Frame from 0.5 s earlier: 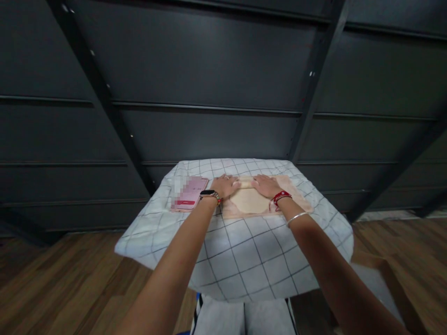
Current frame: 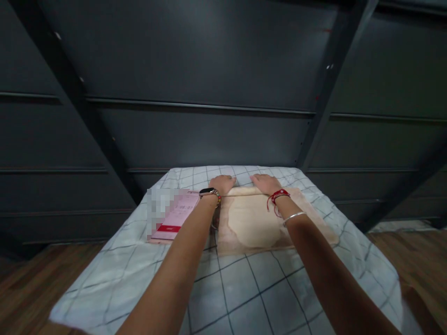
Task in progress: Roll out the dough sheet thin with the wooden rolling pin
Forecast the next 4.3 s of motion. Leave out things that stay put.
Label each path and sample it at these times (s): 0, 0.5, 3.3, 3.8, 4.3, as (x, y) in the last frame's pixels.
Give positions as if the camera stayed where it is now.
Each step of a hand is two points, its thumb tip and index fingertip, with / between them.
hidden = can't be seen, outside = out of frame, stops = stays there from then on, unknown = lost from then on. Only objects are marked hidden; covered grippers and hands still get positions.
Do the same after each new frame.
left hand: (235, 179)/(231, 183) (233, 182)/(232, 186) (234, 179)/(232, 183) (236, 196)/(232, 198) (239, 195)/(234, 196)
right hand: (251, 178)/(253, 181) (252, 188)/(254, 182) (249, 183)/(251, 177) (257, 200)/(258, 193) (256, 199)/(257, 196)

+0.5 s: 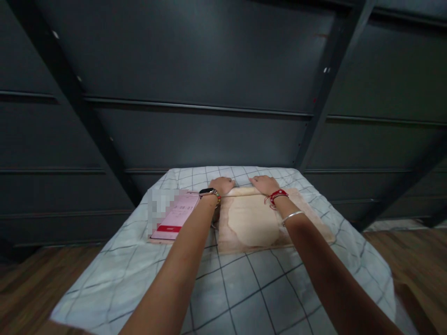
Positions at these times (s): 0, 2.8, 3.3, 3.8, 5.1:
wooden rolling pin: (243, 192) (241, 189) (248, 199) stops
left hand: (232, 182)/(231, 187) (234, 180)/(231, 183) (236, 197)/(232, 199) (238, 195)/(233, 196) (235, 196)/(232, 197)
right hand: (251, 189)/(253, 183) (248, 183)/(250, 178) (257, 200)/(257, 194) (255, 199)/(256, 196) unknown

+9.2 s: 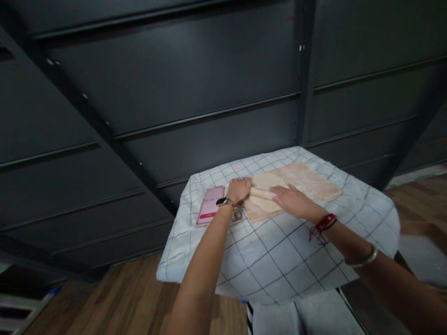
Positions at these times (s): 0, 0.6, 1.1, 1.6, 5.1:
left hand: (249, 182)/(250, 183) (247, 194)/(252, 186) stops
right hand: (274, 197)/(269, 192) (274, 200)/(267, 194) (275, 206)/(267, 197) (276, 201)/(269, 193) (258, 178)/(257, 176)

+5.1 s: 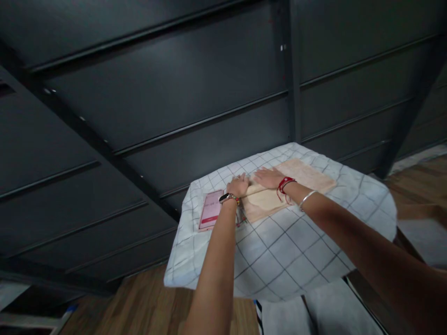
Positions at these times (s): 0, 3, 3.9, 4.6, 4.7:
wooden rolling pin: (254, 189) (255, 199) (257, 193) (256, 203) (256, 204)
right hand: (254, 179)/(253, 177) (263, 192)/(260, 187) (260, 181)/(260, 174) (267, 201)/(263, 195) (267, 204)/(263, 197)

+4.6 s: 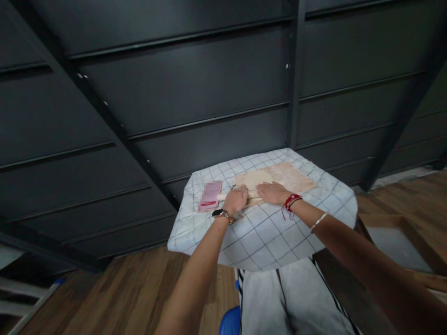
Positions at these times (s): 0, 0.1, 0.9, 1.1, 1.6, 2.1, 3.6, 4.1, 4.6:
wooden rolling pin: (249, 195) (249, 195) (251, 188) (251, 187) (249, 194) (250, 194) (248, 183) stops
left hand: (246, 191)/(247, 192) (246, 192)/(247, 193) (247, 178)/(247, 180) (247, 179)/(248, 182) (246, 190)/(246, 191) (246, 189)/(246, 191) (243, 173)/(243, 177) stops
right hand: (258, 193)/(255, 189) (258, 195)/(255, 190) (256, 178)/(253, 176) (257, 179)/(253, 176) (257, 194)/(253, 189) (260, 197)/(253, 189) (255, 181)/(258, 180) (250, 181)/(253, 178) (250, 182)/(251, 177)

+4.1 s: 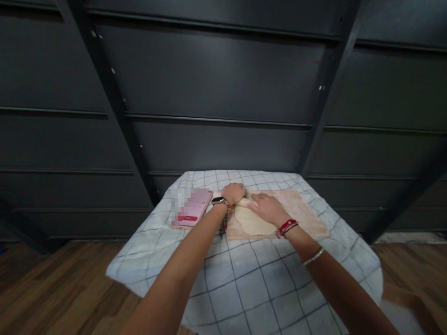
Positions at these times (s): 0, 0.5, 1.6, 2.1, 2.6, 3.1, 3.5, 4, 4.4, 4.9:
right hand: (247, 204)/(252, 201) (248, 206)/(249, 198) (251, 189)/(252, 189) (250, 192)/(250, 195) (248, 210)/(247, 204) (247, 200)/(248, 199) (248, 188)/(250, 192) (248, 188)/(249, 191) (247, 196)/(247, 198) (250, 216)/(248, 207)

